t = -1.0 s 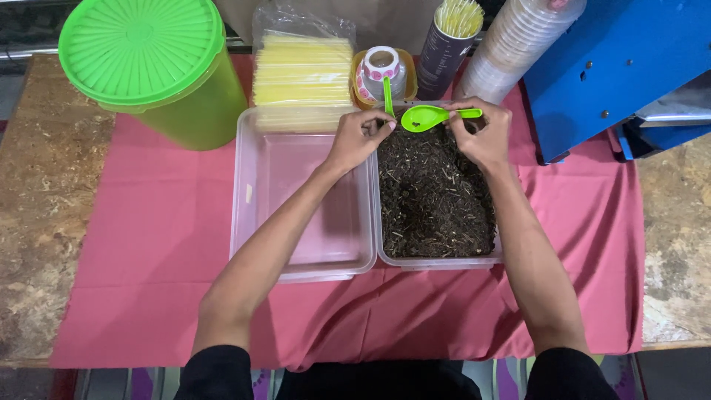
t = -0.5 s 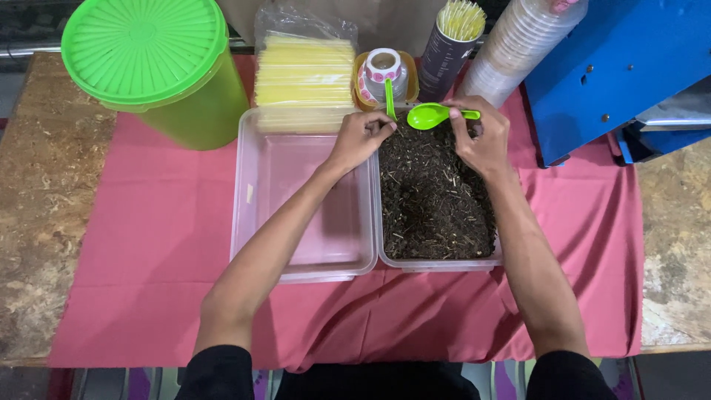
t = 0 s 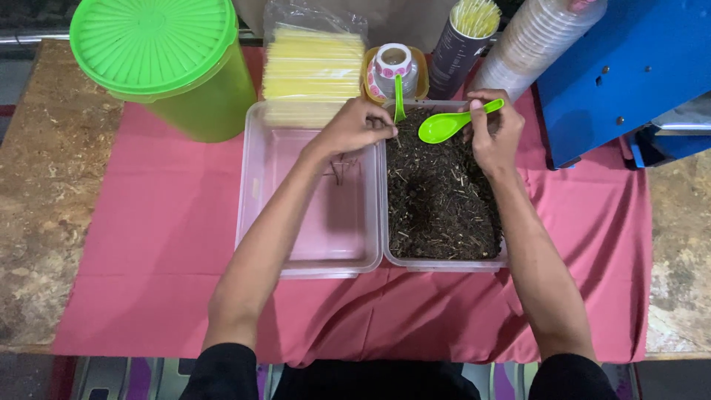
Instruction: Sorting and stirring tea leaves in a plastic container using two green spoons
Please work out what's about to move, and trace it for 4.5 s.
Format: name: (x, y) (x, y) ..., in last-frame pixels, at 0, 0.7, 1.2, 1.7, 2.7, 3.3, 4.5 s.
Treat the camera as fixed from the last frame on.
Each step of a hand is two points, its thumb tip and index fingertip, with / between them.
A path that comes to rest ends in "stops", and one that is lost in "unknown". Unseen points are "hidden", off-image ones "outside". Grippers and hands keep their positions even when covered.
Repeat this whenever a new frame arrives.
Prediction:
green plastic spoon: (455, 121) (455, 127) (458, 127) (456, 133) (422, 163) (420, 160) (454, 114)
left hand: (394, 131)/(397, 129) (345, 142)/(346, 142) (349, 141)/(348, 142) (376, 130)/(369, 136) (370, 129)/(373, 128) (373, 129)/(376, 127) (412, 137)/(414, 135)
right hand: (476, 102)/(470, 98) (474, 102)/(467, 101) (477, 101)/(469, 102) (470, 105)/(463, 101) (421, 146)/(415, 133) (420, 139)/(415, 131) (463, 105)/(459, 95)

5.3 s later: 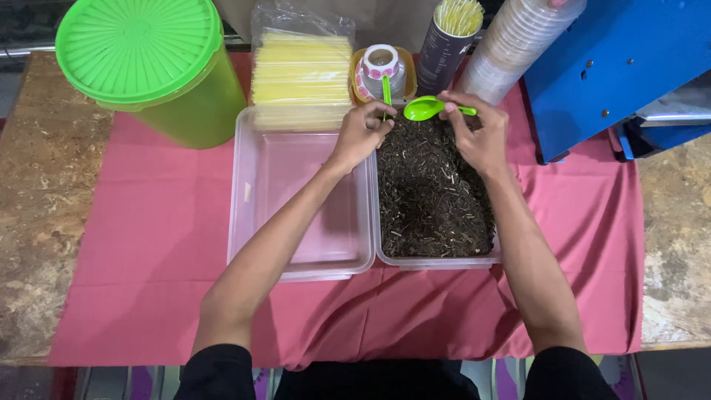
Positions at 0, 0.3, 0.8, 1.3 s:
green plastic spoon: (434, 108) (432, 111) (452, 113) (454, 123)
right hand: (447, 103)/(440, 95) (449, 106)/(444, 94) (473, 94)/(468, 92) (476, 101)/(471, 84)

